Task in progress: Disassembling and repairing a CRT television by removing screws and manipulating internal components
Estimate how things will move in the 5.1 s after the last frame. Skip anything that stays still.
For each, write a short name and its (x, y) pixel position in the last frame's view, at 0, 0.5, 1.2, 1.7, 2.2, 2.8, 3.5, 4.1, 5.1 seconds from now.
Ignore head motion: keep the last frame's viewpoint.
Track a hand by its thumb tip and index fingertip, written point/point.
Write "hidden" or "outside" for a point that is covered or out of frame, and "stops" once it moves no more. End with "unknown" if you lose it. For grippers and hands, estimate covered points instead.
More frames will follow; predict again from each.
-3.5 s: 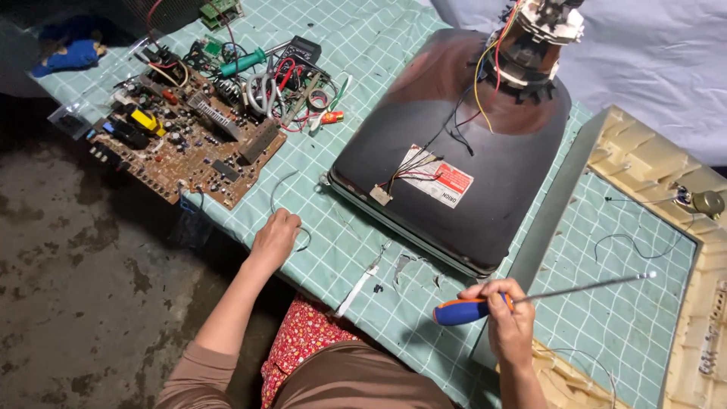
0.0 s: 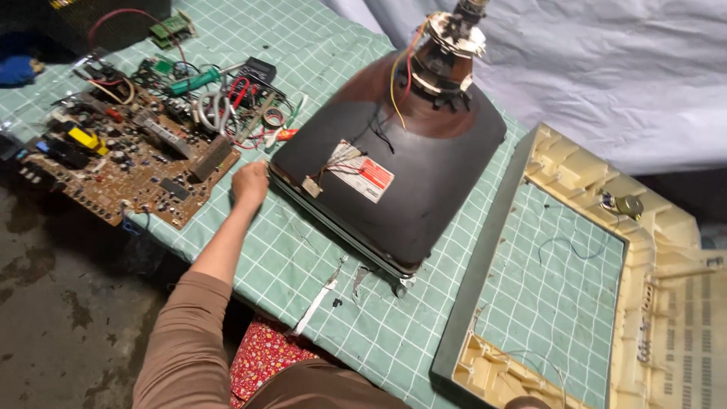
long screwdriver with blue and orange handle: hidden outside outside outside outside outside outside outside (472, 352)
beige and gray TV front frame: (574, 273) (596, 308) (547, 301) (551, 299) (569, 310) (583, 304) (589, 296) stops
left hand: (264, 160)/(268, 175) (259, 184)/(256, 178) (428, 320)/(429, 288) (483, 382)/(467, 319) (485, 391)/(478, 320) (483, 383)/(482, 316) (410, 285)/(413, 289) (358, 254)/(363, 263) (266, 170)/(267, 180)

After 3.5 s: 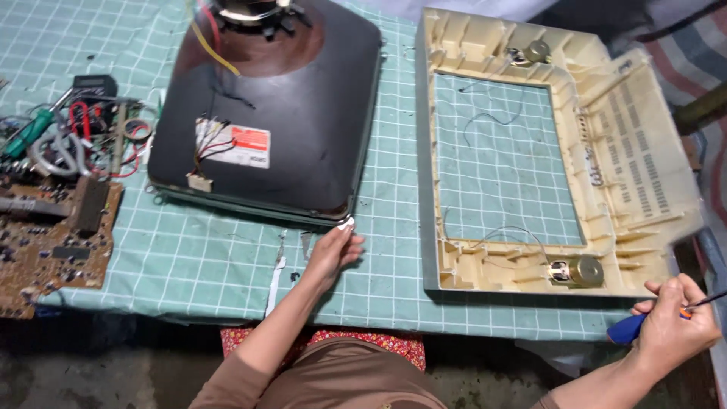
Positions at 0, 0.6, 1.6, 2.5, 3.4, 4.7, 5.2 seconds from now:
long screwdriver with blue and orange handle: (682, 310) (564, 285) (421, 261) (381, 254) (413, 233) (347, 240) (343, 239)
black CRT picture tube: (270, 114) (257, 122) (275, 108) (279, 106) (278, 117) (281, 103) (281, 103)
bunch of tape roll, green brush and red-orange tube: (141, 133) (141, 133) (141, 133) (141, 133) (141, 133) (147, 124) (60, 97)
left hand: (351, 229)/(358, 231) (286, 226)/(297, 232) (158, 190)/(169, 199) (269, 247)/(278, 260) (284, 246)/(291, 255) (155, 143)/(156, 125) (71, 127)/(66, 103)
right hand: (671, 283)/(673, 275) (547, 258)/(547, 245) (402, 257)/(398, 249) (364, 248)/(361, 242) (398, 226)/(405, 212) (331, 234)/(337, 215) (326, 233)/(331, 223)

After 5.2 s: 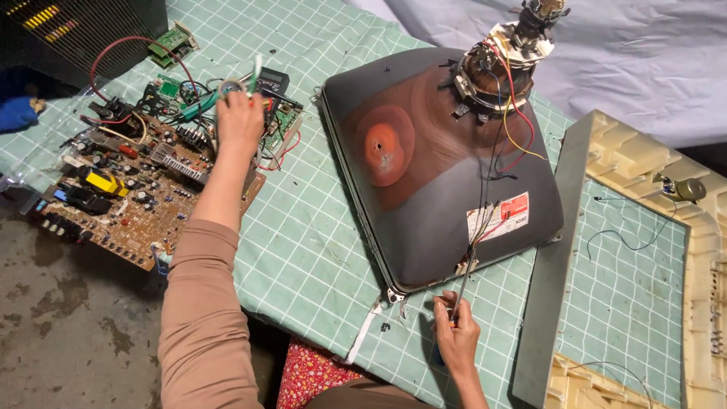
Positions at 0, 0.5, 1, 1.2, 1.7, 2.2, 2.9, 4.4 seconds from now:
long screwdriver with blue and orange handle: (453, 318) (444, 313) (476, 282) (473, 281) (489, 285) (514, 288) (521, 290) (510, 314)
black CRT picture tube: (441, 165) (441, 165) (438, 163) (440, 164) (437, 163) (435, 162) (435, 160) (425, 177)
bunch of tape roll, green brush and red-orange tube: (250, 91) (249, 119) stops
left hand: (246, 117)/(251, 97) (293, 89)/(298, 76) (314, 90)/(317, 88) (315, 92)/(317, 88) (302, 106)/(301, 102) (288, 152)/(283, 153) (292, 166)/(283, 179) (286, 181)/(278, 193)
right hand: (439, 305)/(444, 295) (426, 302)/(432, 307) (467, 276)/(496, 263) (462, 276)/(495, 260) (488, 270)/(512, 255) (510, 274)/(510, 270) (523, 275)/(511, 283) (511, 297)/(499, 304)

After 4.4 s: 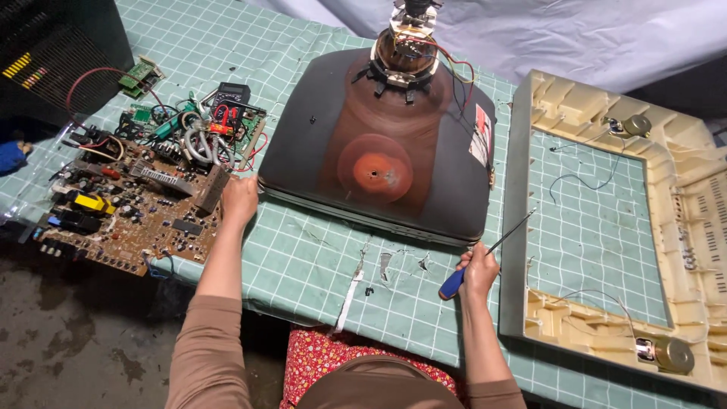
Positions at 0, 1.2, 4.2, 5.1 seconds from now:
long screwdriver with blue and orange handle: (480, 259) (484, 280) hidden (434, 234)
left hand: (257, 176)/(252, 190) (251, 185)/(241, 187) (387, 91)/(388, 89) (443, 200)/(437, 208)
right hand: (479, 244)/(470, 252) (479, 266)/(472, 267) unknown

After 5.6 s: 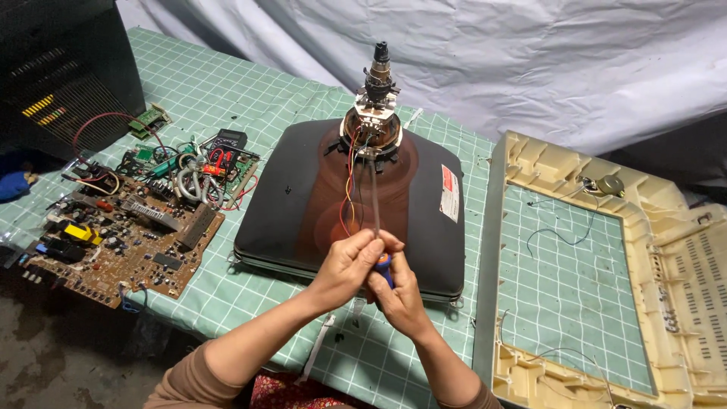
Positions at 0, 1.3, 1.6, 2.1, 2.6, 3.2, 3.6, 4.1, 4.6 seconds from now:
long screwdriver with blue and orange handle: (379, 248) (266, 116) (262, 110) (262, 97) (268, 88) (266, 86) (264, 87) (271, 91) (272, 98)
left hand: (380, 241)/(396, 246) (288, 120)/(287, 116) (286, 112)/(285, 111) (292, 99)/(288, 100) (300, 94)/(289, 91) (295, 80)/(285, 91) (281, 76)/(283, 91) (271, 117)/(268, 66) (245, 108)/(224, 93)
right hand: (370, 272)/(376, 238) (429, 225)/(436, 213) (429, 225)/(433, 215) (423, 224)/(424, 217) (419, 223)/(416, 218) (420, 225)/(416, 219) (345, 123)/(332, 105) (335, 98)/(334, 102) (394, 117)/(395, 103)

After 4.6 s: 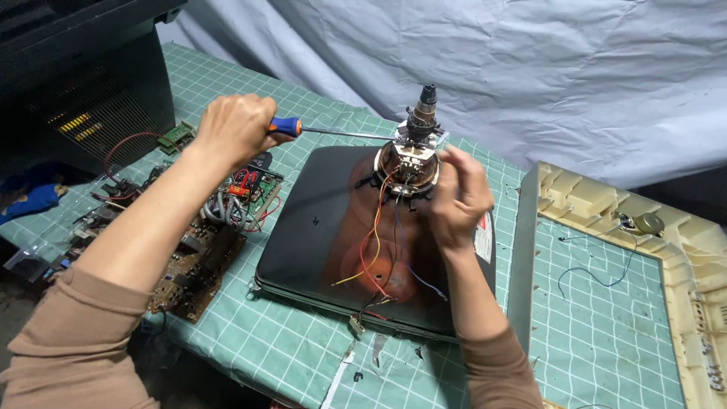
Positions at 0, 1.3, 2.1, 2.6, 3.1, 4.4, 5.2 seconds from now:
long screwdriver with blue and orange handle: (307, 130) (309, 132) (304, 122) (303, 121) stops
left hand: (279, 139)/(259, 124) (300, 146)/(269, 137) (289, 129)/(273, 112) (283, 127)/(275, 110) (282, 100)/(276, 100) (278, 113)/(279, 103) (287, 113)/(280, 102)
right hand: (439, 164)/(441, 150) (442, 186)/(447, 176) (442, 187)/(442, 180) stops

